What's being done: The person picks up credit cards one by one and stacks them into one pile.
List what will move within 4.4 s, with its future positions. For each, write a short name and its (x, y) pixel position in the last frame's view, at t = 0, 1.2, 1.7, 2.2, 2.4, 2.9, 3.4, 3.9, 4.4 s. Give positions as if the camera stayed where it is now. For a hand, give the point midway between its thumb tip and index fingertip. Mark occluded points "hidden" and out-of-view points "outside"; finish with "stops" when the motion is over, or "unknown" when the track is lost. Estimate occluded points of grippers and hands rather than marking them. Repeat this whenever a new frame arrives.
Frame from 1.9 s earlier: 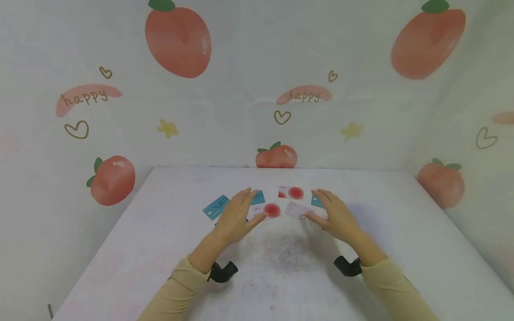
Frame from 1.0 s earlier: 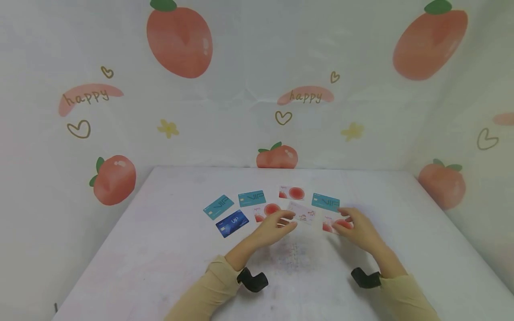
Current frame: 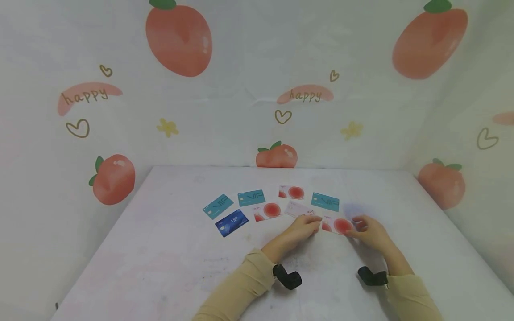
white card with red circle: (337, 226) (338, 225) (334, 223) (330, 221) (328, 220) (323, 219) (317, 219) (309, 220) (298, 222)
left hand: (320, 224) (324, 223) (320, 221) (318, 221) (315, 220) (310, 219) (303, 219) (294, 221) (283, 223)
right hand: (349, 229) (349, 230) (345, 229) (342, 226) (340, 225) (334, 224) (328, 224) (319, 224) (308, 224)

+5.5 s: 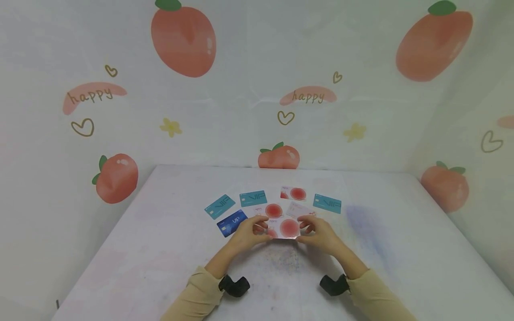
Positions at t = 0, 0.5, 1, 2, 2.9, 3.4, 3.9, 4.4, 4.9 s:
left hand: (269, 230) (265, 232) (263, 235) (265, 240) (265, 240) (265, 240) (265, 238) (266, 231) (272, 218)
right hand: (295, 231) (290, 235) (289, 236) (290, 240) (290, 240) (290, 240) (290, 238) (296, 231) (303, 225)

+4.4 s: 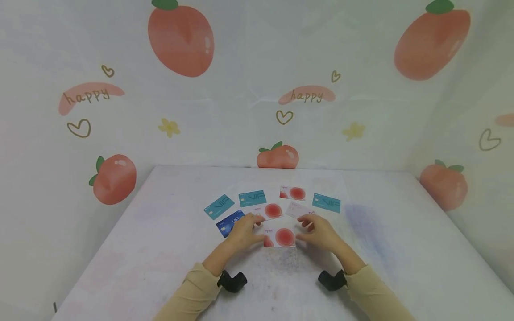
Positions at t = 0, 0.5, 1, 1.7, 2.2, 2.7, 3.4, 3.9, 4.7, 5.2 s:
left hand: (265, 231) (272, 218) (281, 209) (289, 206) (291, 207) (293, 207) (292, 203) (292, 204) (288, 207) (287, 209)
right hand: (296, 231) (303, 225) (309, 221) (312, 219) stops

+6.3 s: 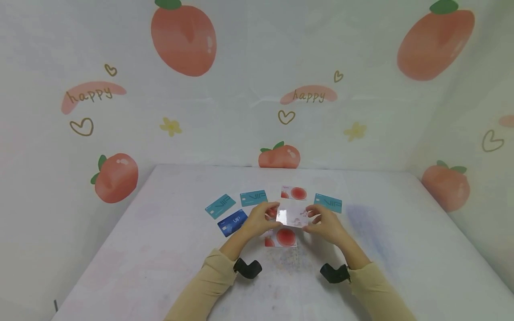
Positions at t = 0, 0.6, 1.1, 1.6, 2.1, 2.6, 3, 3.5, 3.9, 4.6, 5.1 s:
pale pink patterned card: (292, 216) (287, 219) (284, 222) (282, 224) (281, 228) (281, 231) (281, 233) stops
left hand: (279, 215) (275, 217) (271, 221) (269, 225) (267, 229) (268, 233) (267, 234) (267, 236) (267, 238) stops
right hand: (303, 220) (298, 222) (294, 225) (292, 226) (290, 230) (290, 235) (291, 236) (291, 237) stops

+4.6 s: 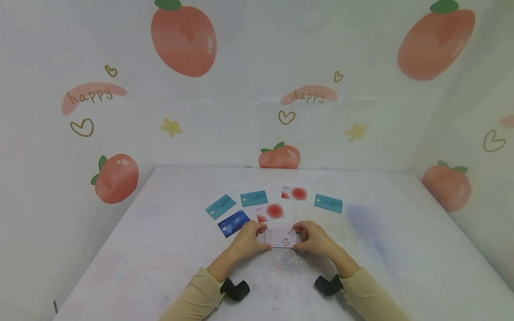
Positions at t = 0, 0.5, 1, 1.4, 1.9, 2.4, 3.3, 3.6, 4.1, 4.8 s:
left hand: (268, 240) (268, 241) (268, 241) (268, 240) (268, 241) (267, 239) (271, 226) (276, 221) (290, 213) (302, 206)
right hand: (291, 241) (292, 242) (292, 241) (292, 242) (292, 242) (291, 240) (300, 226) (307, 221) (321, 214) (337, 211)

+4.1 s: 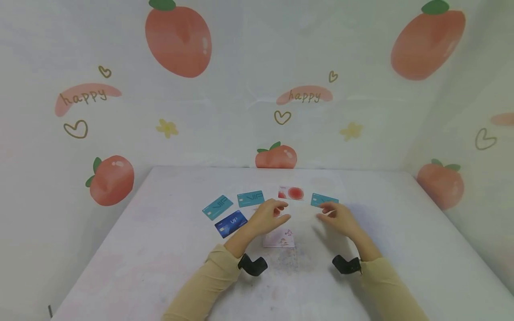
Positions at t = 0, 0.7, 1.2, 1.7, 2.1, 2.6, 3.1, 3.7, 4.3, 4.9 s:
left hand: (287, 213) (299, 205) (306, 203) (313, 204) (313, 203) (315, 203) (313, 202) (313, 201) (307, 202) (303, 204)
right hand: (317, 213) (333, 209) (337, 206) (337, 206) (335, 206) (335, 207) (334, 207) (334, 205) (331, 202) (327, 204)

